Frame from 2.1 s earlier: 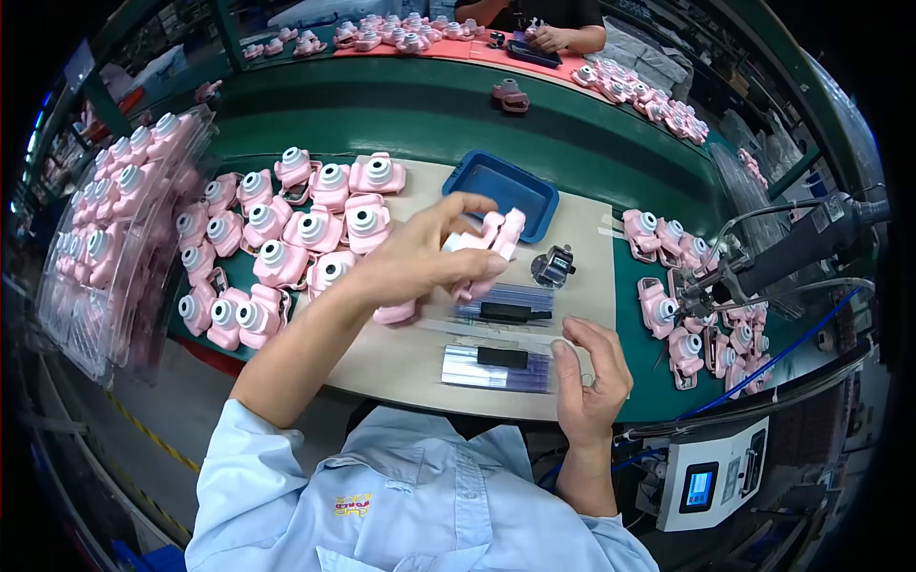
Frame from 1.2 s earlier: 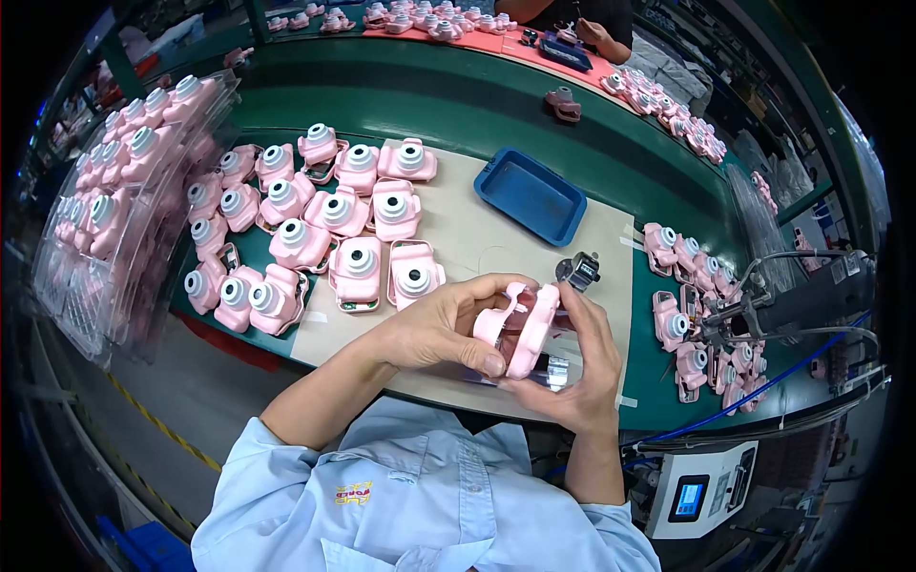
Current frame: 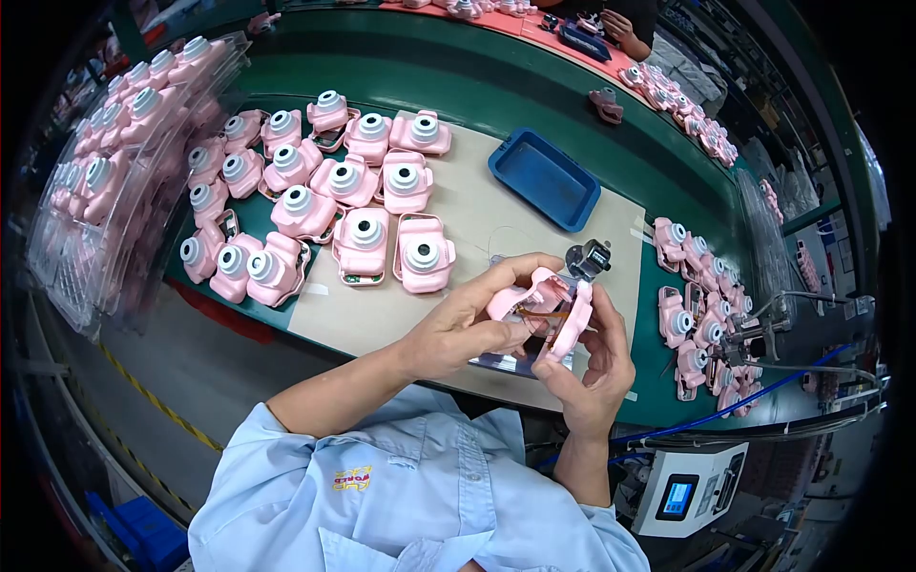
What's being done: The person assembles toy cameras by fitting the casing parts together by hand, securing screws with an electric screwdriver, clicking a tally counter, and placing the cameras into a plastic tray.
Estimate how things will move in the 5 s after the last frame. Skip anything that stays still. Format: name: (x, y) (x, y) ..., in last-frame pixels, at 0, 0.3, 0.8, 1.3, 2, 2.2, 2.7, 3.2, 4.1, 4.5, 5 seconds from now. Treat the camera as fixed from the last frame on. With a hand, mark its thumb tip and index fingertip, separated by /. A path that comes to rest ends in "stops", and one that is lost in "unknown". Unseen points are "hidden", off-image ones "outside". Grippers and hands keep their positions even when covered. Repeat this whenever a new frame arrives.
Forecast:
pink toy camera: (544, 313) (537, 317) (534, 325) (528, 331) (528, 325) (543, 323) (560, 344) (557, 314) (535, 321) stops
dark gray electric screwdriver: (801, 332) (801, 332) (801, 332) (801, 332) (801, 332) (801, 332) (801, 332) (801, 332) (806, 310) (785, 261) (739, 250)
left hand: (522, 344)/(553, 268) (532, 325)/(552, 270) (514, 303)/(544, 278) (513, 309)/(545, 282) (526, 321)/(546, 279) (555, 369)/(561, 288) (548, 380)/(578, 286) (552, 295)/(565, 279) (539, 293)/(526, 277) (529, 367)/(559, 283) (522, 361)/(557, 283)
right hand: (528, 367)/(592, 285) (520, 366)/(590, 292) (502, 358)/(581, 292) (499, 372)/(564, 295) (498, 370)/(556, 295) (512, 376)/(573, 290) (550, 390)/(578, 300) (569, 468)/(606, 387) (839, 321)/(847, 302) (819, 224)/(821, 203) (763, 183)/(775, 158)

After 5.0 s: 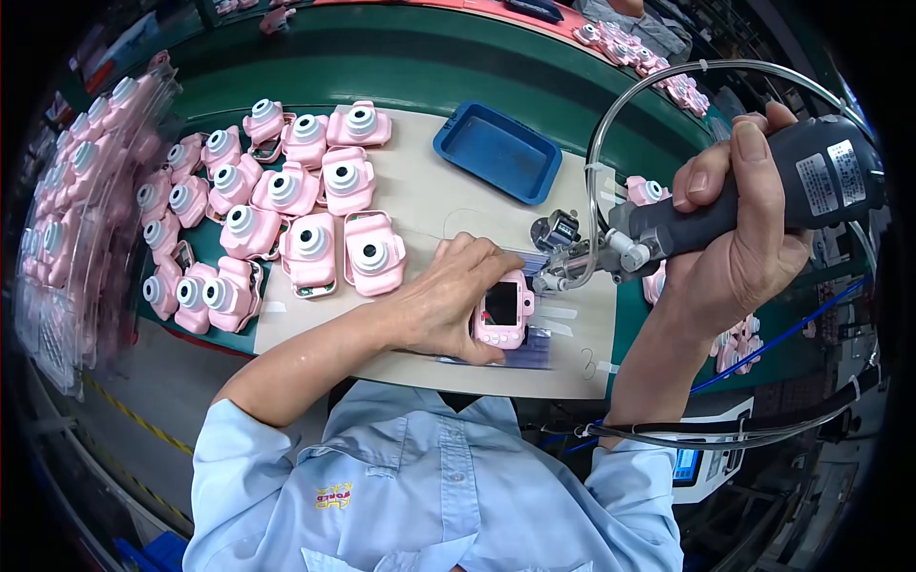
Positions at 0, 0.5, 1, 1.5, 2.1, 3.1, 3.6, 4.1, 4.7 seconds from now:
dark gray electric screwdriver: (723, 207) (714, 202) (700, 178) (757, 288) (727, 286) (748, 291) (707, 280) (698, 275) (702, 240)
left hand: (493, 353)/(520, 265) (489, 352)/(519, 265) (492, 347)/(520, 265) (492, 346)/(521, 266) (490, 347)/(520, 265) (475, 355)/(520, 272) (464, 345)/(511, 278) (462, 345)/(504, 287) (455, 317)/(510, 289)
right hand: (746, 126)/(756, 96) (723, 115)/(741, 88) (686, 112)/(699, 84) (826, 251)/(829, 196) (762, 242)/(777, 192) (825, 250)/(832, 196) (681, 222)/(712, 140) (611, 219)/(654, 141) (673, 167)/(706, 121)

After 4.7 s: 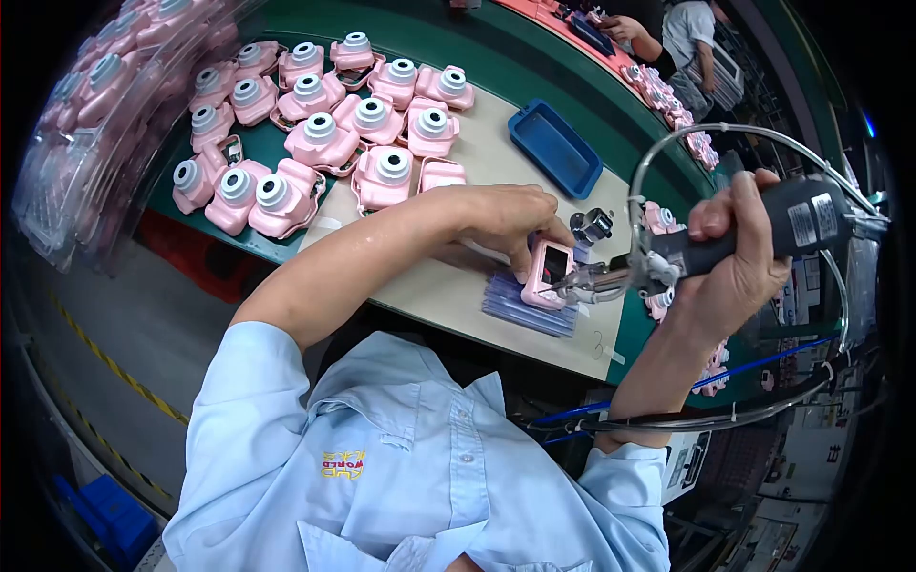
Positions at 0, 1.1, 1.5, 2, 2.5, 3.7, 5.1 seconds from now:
pink toy camera: (548, 273) (549, 271) (548, 273) (560, 283) (468, 100) hidden hidden
pink toy camera: outside outside outside outside outside outside (596, 42)
dark gray electric screwdriver: (723, 243) (667, 82) (694, 77) (787, 260) hidden hidden (791, 274)
left hand: (513, 270)/(563, 257) (525, 261)/(546, 251) (524, 267)/(545, 252) (533, 318)/(569, 262) (508, 246)/(508, 42) unknown
right hand: (744, 175)/(756, 161) (674, 83)/(689, 67) (631, 91)/(642, 61) (782, 245)/(780, 227) (739, 352)/(769, 330) (593, 219)/(612, 208) (555, 75)/(579, 65)

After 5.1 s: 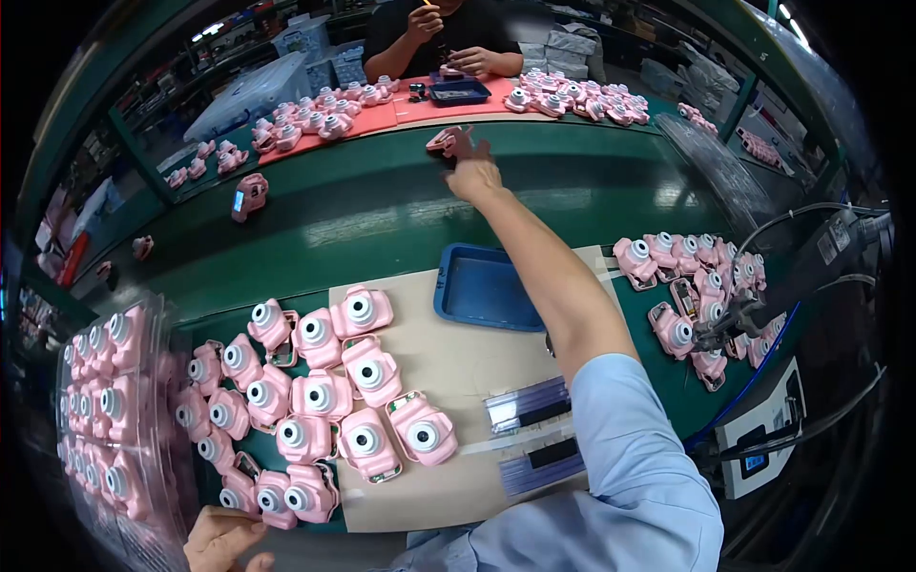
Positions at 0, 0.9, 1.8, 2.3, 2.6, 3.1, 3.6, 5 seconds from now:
pink toy camera: (449, 144) (400, 155) (454, 528) (506, 538) (529, 514) (543, 486) (558, 507) (561, 490)
left hand: (279, 563)/(270, 536) (361, 497)/(383, 467) (426, 456)/(503, 451) (512, 474)/(539, 433) (536, 477)/(539, 421) (546, 478)/(542, 422) (546, 478)/(548, 430) (542, 461)/(559, 411)
right hand: (447, 187)/(461, 153) (435, 137)/(422, 137) (497, 484)/(444, 436) (554, 487)/(547, 484) (568, 465)/(581, 441) (577, 449)/(578, 420) (578, 484)/(594, 441) (564, 481)/(584, 448)

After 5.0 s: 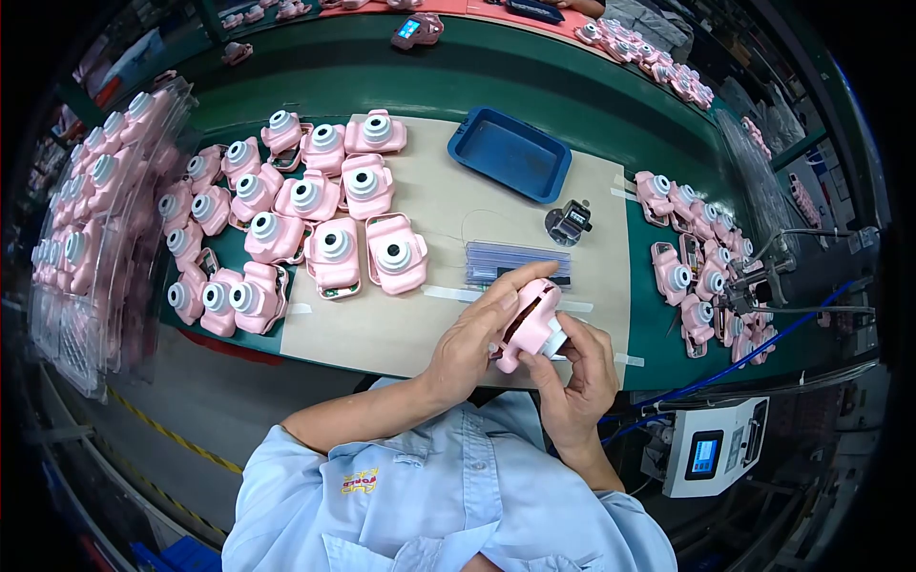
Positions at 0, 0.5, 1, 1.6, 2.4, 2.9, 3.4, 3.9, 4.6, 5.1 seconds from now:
pink toy camera: (528, 325) (533, 328) (530, 319) (529, 304) stops
dark gray electric screwdriver: (804, 276) (804, 276) (804, 276) (830, 254) (737, 191) (692, 181) (675, 184) (671, 176) (721, 294) (698, 300)
left hand: (513, 300)/(545, 265) (532, 339)/(544, 269) (524, 371)/(557, 255) (526, 340)/(548, 258) (515, 342)/(538, 263) (516, 339)/(539, 266) (521, 343)/(539, 262) (517, 340)/(540, 266) stops
right hand: (527, 354)/(559, 315) (529, 352)/(554, 312) (573, 429)/(592, 370) (849, 250)/(850, 242) (781, 116)/(786, 101) (712, 113)/(721, 83) (710, 119)/(720, 89) (682, 115)/(689, 85) (777, 212)/(788, 172) (749, 219)/(765, 175)

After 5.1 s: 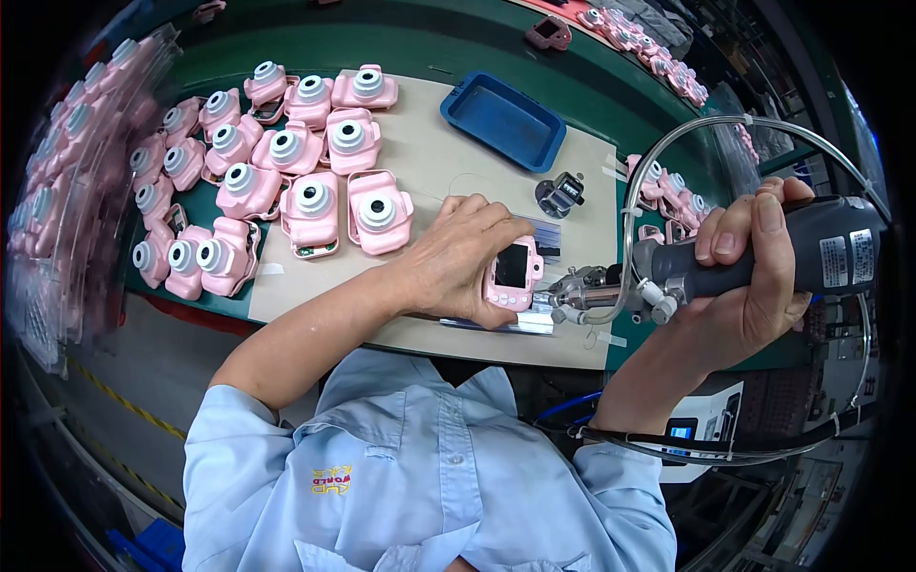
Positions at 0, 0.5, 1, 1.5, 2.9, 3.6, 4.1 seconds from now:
dark gray electric screwdriver: (737, 263) (719, 261) (758, 267) (710, 267) (757, 182) (666, 107) (649, 90)
left hand: (499, 312)/(531, 234) (497, 308)/(533, 233) (479, 305)/(531, 240) (468, 279)/(522, 246) (469, 273)/(527, 248) (472, 270)/(513, 251) (472, 270)/(510, 248)
right hand: (769, 199)/(781, 163) (742, 205)/(757, 162) (820, 196)/(826, 159) (744, 157)/(749, 99) (785, 70)/(791, 52) (607, 6)/outside (572, 8)/outside

